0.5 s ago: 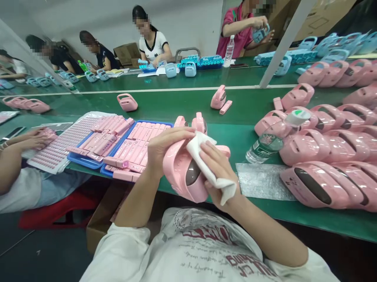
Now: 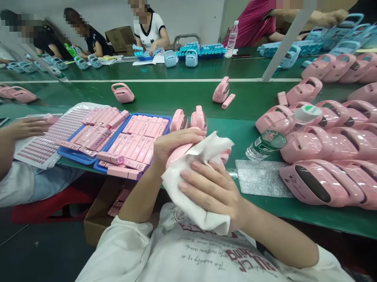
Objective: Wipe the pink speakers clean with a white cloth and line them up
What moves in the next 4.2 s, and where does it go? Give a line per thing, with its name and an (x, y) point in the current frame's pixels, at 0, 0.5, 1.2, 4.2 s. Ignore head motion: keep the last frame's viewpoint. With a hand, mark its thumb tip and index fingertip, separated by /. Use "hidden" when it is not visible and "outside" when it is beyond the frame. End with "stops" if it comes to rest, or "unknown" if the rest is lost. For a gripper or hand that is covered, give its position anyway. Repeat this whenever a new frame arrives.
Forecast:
white cloth: (197, 182) (234, 158) (238, 157) (245, 116)
pink speaker with handle: (184, 161) (201, 161) (206, 152) (207, 122)
left hand: (200, 145)/(206, 141) (209, 136)/(210, 138) (179, 137)/(189, 130) (188, 106)/(200, 107)
right hand: (202, 194)/(187, 174) (215, 176)/(212, 146) (211, 166)/(212, 147) (238, 107)/(222, 101)

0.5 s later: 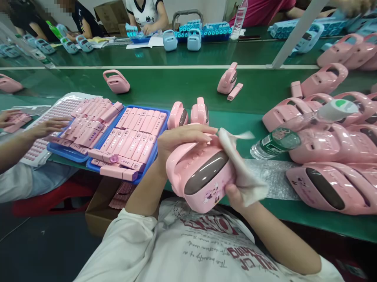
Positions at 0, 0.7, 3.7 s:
white cloth: (242, 166) (245, 163) (259, 114)
pink speaker with handle: (201, 172) (207, 156) (210, 121)
left hand: (213, 143)/(213, 142) (175, 140)/(187, 129) (186, 101)/(201, 101)
right hand: (218, 188)/(214, 150) (213, 174)/(214, 148) (251, 103)/(229, 93)

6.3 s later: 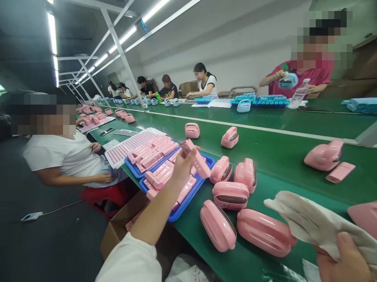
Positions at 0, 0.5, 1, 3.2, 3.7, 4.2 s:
white cloth: hidden (236, 220) (254, 205) (331, 223) outside outside
pink rectangular microphone: (196, 158) (225, 183) (228, 223) (240, 217) hidden hidden
left hand: (198, 150)/(200, 151) (203, 176)/(241, 177) (202, 184)/(248, 189) (253, 204)/(265, 213) outside outside

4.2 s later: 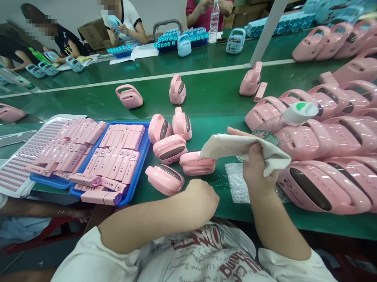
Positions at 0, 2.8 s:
pink speaker with handle: (129, 97) (144, 104)
left hand: (196, 210)/(200, 212) (137, 91)/(133, 88)

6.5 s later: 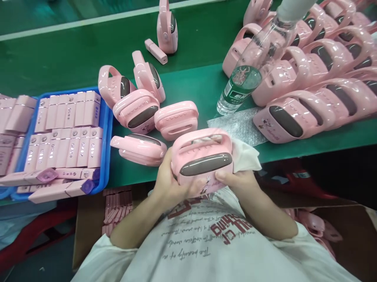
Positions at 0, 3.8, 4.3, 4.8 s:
white cloth: (244, 157) (213, 103) (201, 86) (145, 168)
pink speaker with handle: (202, 163) (49, 16) stops
pink rectangular microphone: hidden (47, 88) (110, 167) hidden
left hand: (209, 180)/(191, 145) (48, 81)/(16, 47) (91, 136)/(120, 106) unknown
right hand: (213, 174)/(213, 141) (219, 77)/(202, 92) (199, 45)/(195, 82) (147, 211)/(121, 186)

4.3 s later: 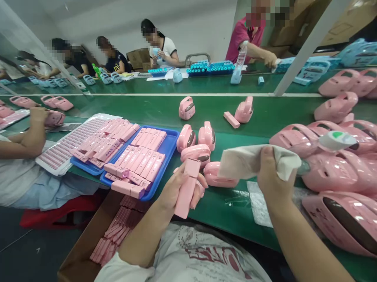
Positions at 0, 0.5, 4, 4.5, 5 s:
white cloth: (258, 162) (204, 199) hidden (306, 134) (259, 126)
pink rectangular microphone: (187, 188) hidden (200, 157) (205, 156) (201, 160)
clear plastic bottle with green label: (312, 157) (312, 157) hidden (279, 152) (255, 149)
right hand: (263, 145)/(253, 157) (200, 233)/(184, 203) unknown

